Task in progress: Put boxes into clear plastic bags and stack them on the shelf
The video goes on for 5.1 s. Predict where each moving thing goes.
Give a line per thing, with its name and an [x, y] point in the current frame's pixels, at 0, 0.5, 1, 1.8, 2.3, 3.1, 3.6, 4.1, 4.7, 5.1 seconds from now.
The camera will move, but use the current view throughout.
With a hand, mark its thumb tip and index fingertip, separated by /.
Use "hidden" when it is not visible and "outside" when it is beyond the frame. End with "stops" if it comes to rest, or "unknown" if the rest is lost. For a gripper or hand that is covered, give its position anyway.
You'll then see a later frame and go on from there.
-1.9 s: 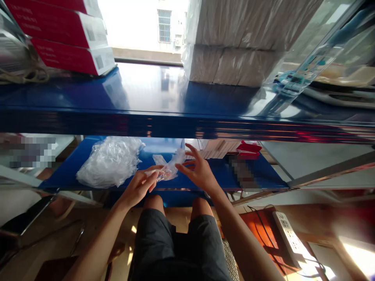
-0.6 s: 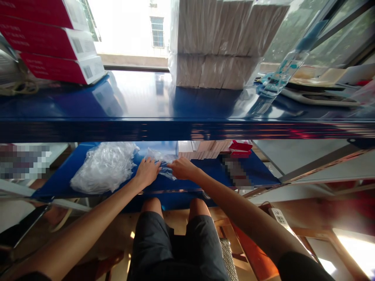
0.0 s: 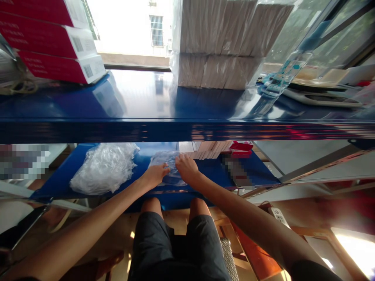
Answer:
clear plastic bag: [167, 168] [168, 174] [166, 177] [174, 171] [170, 173] [159, 196] stops
stack of white and blue boxes: [186, 148] [186, 148] [186, 148] [186, 148] [182, 149] [177, 166] [174, 181] [176, 176] [174, 178] [170, 164]
left hand: [162, 172]/[170, 173] [165, 174]/[164, 162] [161, 176]/[160, 179] [165, 172]/[171, 168] [163, 170]/[164, 162] [165, 170]/[159, 151] [160, 183]/[153, 163] [147, 187]/[156, 170] [155, 182]/[147, 163] [156, 162]/[159, 154]
right hand: [181, 166]/[176, 161] [182, 187]/[182, 173] [179, 180]/[177, 173] [179, 158]/[176, 155] [171, 146]/[175, 143] [190, 154]/[189, 143] [192, 182]/[190, 165] [196, 184]/[199, 163] [194, 178]/[194, 159] [186, 167]/[190, 149]

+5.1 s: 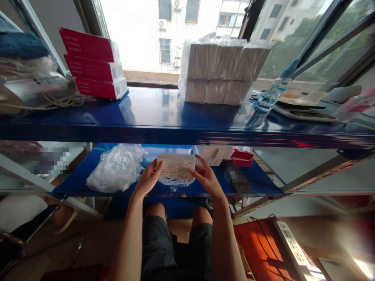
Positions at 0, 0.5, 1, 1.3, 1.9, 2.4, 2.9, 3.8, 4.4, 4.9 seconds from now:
clear plastic bag: [175, 181] [175, 181] [173, 174] [173, 170] [175, 164] [174, 163] [177, 175] [176, 179] [177, 180] [178, 182]
stack of white and blue boxes: [176, 167] [173, 169] [173, 168] [173, 168] [175, 167] [174, 167] [177, 177] [176, 182] stops
left hand: [164, 164]/[166, 158] [160, 164]/[158, 160] [155, 165]/[155, 167] [164, 154]/[163, 156] [160, 160]/[157, 160] [155, 155]/[150, 148] [176, 159]/[176, 151] [180, 158]/[179, 162] [183, 160]/[180, 160] [174, 165]/[180, 168]
right hand: [190, 170]/[194, 155] [188, 175]/[187, 157] [194, 168]/[192, 169] [188, 174]/[188, 172] [202, 154]/[200, 156] [193, 150]/[191, 146] [185, 157]/[178, 152] [181, 164]/[181, 165] [178, 169]/[180, 173] [179, 164]/[174, 164]

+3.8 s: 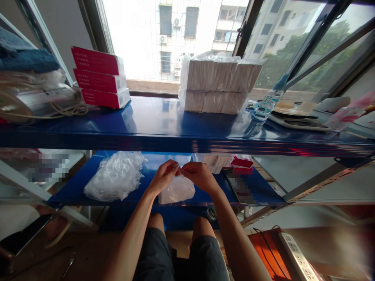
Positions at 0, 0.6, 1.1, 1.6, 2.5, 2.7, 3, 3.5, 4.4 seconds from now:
left hand: [181, 165]/[179, 169] [183, 167]/[180, 167] [174, 172]/[180, 176] [177, 171]/[177, 171] [178, 171]/[174, 172] [177, 175]/[177, 177] [173, 177]/[178, 180] [170, 170]/[172, 168] [174, 177]/[175, 179]
right hand: [181, 172]/[182, 173] [178, 177]/[180, 180] [179, 171]/[174, 171] [178, 170]/[175, 166] [175, 177]/[174, 180] [180, 172]/[178, 175] [176, 176]/[173, 178] [182, 167]/[181, 166] [179, 173]/[173, 171]

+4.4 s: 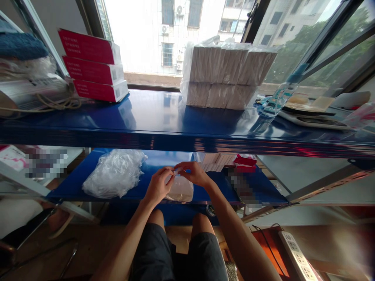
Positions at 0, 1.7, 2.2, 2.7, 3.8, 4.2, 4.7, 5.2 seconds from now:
clear plastic bag: [179, 188] [173, 193] [174, 75] [172, 89] [176, 89] stops
stack of white and blue boxes: [179, 190] [173, 195] [174, 79] [173, 93] [176, 92] stops
right hand: [179, 171]/[173, 169] [180, 223]/[190, 189] [169, 89]/[194, 74] [171, 103]/[176, 80] [189, 86]/[183, 79] [173, 174]/[170, 172] [154, 177]/[152, 178] [168, 173]/[162, 164]

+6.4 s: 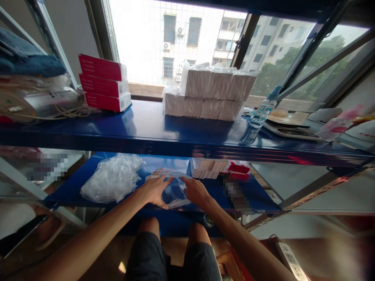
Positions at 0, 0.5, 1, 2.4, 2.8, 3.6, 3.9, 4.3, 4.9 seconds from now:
stack of white and blue boxes: [199, 168] [199, 168] [199, 168] [199, 168] [180, 167] [175, 191] [178, 192] [184, 188] [174, 174]
left hand: [165, 206]/[175, 180] [165, 192]/[169, 192] [165, 190]/[168, 184] [172, 193]/[175, 183] [157, 179]/[159, 172] [164, 181]/[167, 178] [164, 202]/[169, 174] [159, 193]/[174, 194] [164, 182]/[162, 162]
right hand: [186, 189]/[179, 178] [187, 195]/[181, 183] [187, 203]/[181, 190] [196, 160]/[200, 156] [183, 173]/[186, 159] [191, 182]/[182, 183] [193, 205]/[188, 181] [200, 192]/[199, 184] [184, 186]/[186, 166]

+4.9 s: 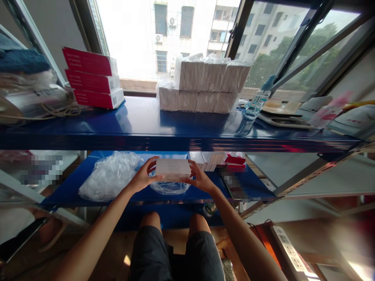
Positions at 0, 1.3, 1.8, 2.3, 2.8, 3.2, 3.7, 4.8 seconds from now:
clear plastic bag: [171, 187] [168, 178] [169, 180] [166, 179] [168, 179] [170, 179] [172, 181] [172, 194]
stack of white and blue boxes: [173, 169] [168, 181] [169, 183] [167, 183] [169, 182] [170, 181] [172, 182] [172, 194]
left hand: [163, 177]/[160, 158] [173, 170]/[174, 160] [172, 164]/[173, 161] [171, 166]/[168, 164] [164, 168]/[169, 170] [162, 165]/[164, 168] [159, 184]/[156, 187] [154, 210]/[142, 172]
right hand: [183, 180]/[184, 161] [173, 170]/[168, 170] [171, 168]/[171, 171] [167, 173]/[171, 173] [168, 168]/[163, 166] [173, 163]/[173, 165] [184, 171]/[184, 174] [200, 195]/[187, 184]

